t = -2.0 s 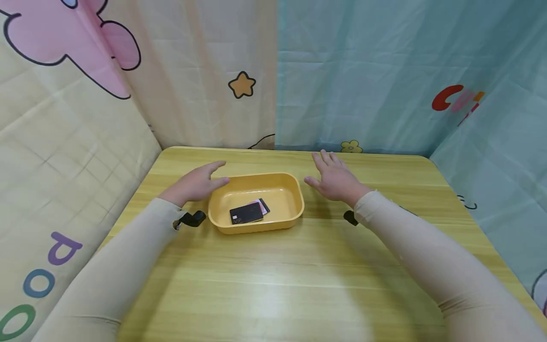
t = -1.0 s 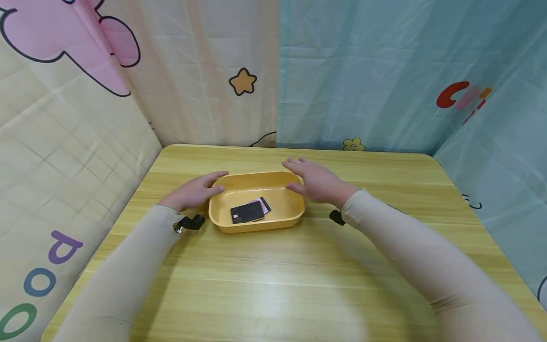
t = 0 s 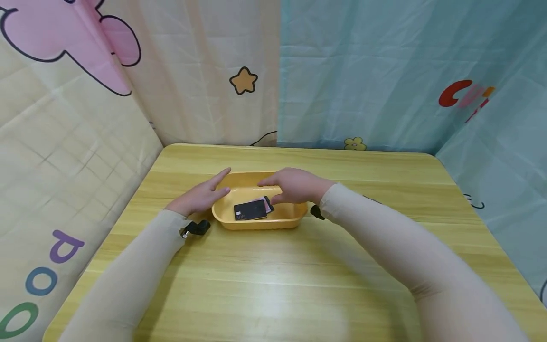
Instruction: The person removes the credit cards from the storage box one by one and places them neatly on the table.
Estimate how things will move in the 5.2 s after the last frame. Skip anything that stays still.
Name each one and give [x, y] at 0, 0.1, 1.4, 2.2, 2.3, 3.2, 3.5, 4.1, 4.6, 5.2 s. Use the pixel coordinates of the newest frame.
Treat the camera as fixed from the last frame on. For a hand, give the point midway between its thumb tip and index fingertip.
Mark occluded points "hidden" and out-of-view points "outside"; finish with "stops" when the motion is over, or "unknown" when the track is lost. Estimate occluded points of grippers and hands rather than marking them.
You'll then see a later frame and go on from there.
right hand: [262, 197] [259, 198] [251, 209] [248, 206] [248, 207] [252, 202] [252, 203] [253, 203] [253, 200] [251, 198]

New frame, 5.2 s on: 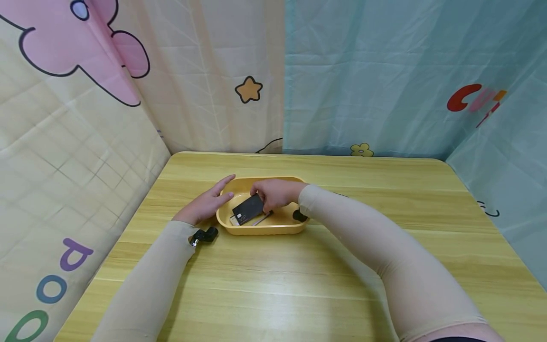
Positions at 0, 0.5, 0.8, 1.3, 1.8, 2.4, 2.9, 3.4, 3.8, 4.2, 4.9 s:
plain black credit card: [249, 209] [250, 204] [254, 193] [287, 174] [322, 174] [332, 184] [329, 190] stops
right hand: [256, 205] [257, 199] [262, 189] [296, 173] [331, 173] [341, 184] [339, 191] [336, 193] stops

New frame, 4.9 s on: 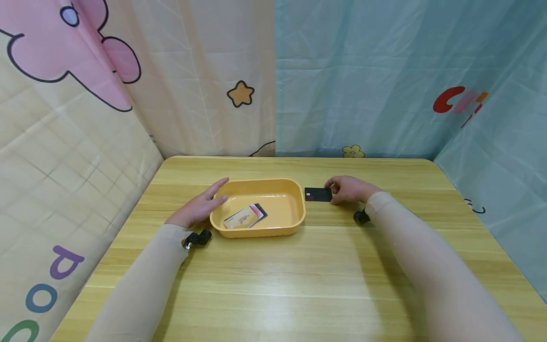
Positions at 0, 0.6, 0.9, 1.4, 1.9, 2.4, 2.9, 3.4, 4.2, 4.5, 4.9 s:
right hand: [327, 196] [327, 196] [326, 191] [314, 175] [285, 170] [259, 176] [245, 190] [241, 199] [243, 212] stops

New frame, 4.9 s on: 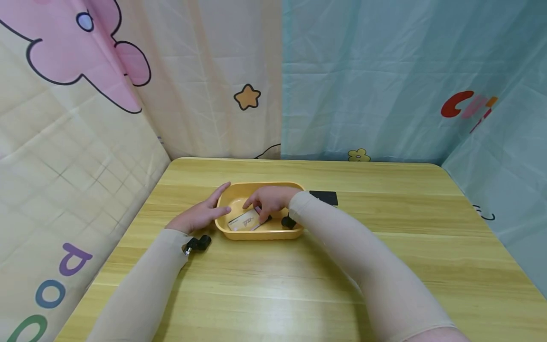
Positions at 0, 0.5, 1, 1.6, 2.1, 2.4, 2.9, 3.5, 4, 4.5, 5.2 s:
pale gold credit card: [244, 220] [244, 221] [245, 222] [244, 221] [242, 220] [242, 220] [243, 219] [243, 217] [241, 216] [241, 215] [246, 207]
right hand: [248, 217] [249, 219] [249, 221] [250, 219] [248, 219] [251, 220] [250, 216] [250, 214] [250, 210] [247, 209] [250, 203]

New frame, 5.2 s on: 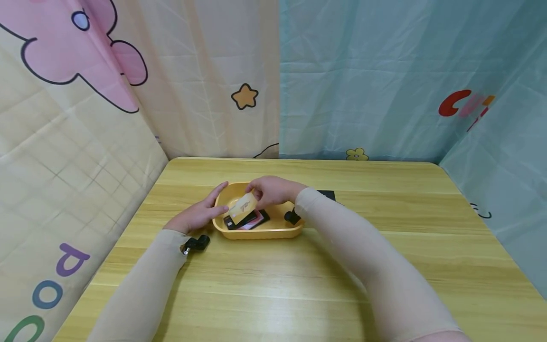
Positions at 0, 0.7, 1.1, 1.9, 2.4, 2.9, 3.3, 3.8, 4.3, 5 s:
pale gold credit card: [244, 207] [261, 188] [282, 182] [336, 182] [353, 191] [355, 197] stops
right hand: [248, 202] [268, 186] [291, 179] [344, 182] [362, 190] [363, 197] stops

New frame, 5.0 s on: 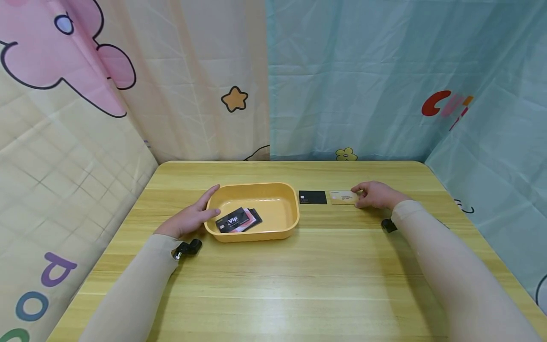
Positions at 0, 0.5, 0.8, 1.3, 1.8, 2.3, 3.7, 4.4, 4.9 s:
right hand: [353, 199] [353, 199] [352, 199] [349, 199] [352, 200] [353, 200] [345, 186] [269, 181] [242, 195]

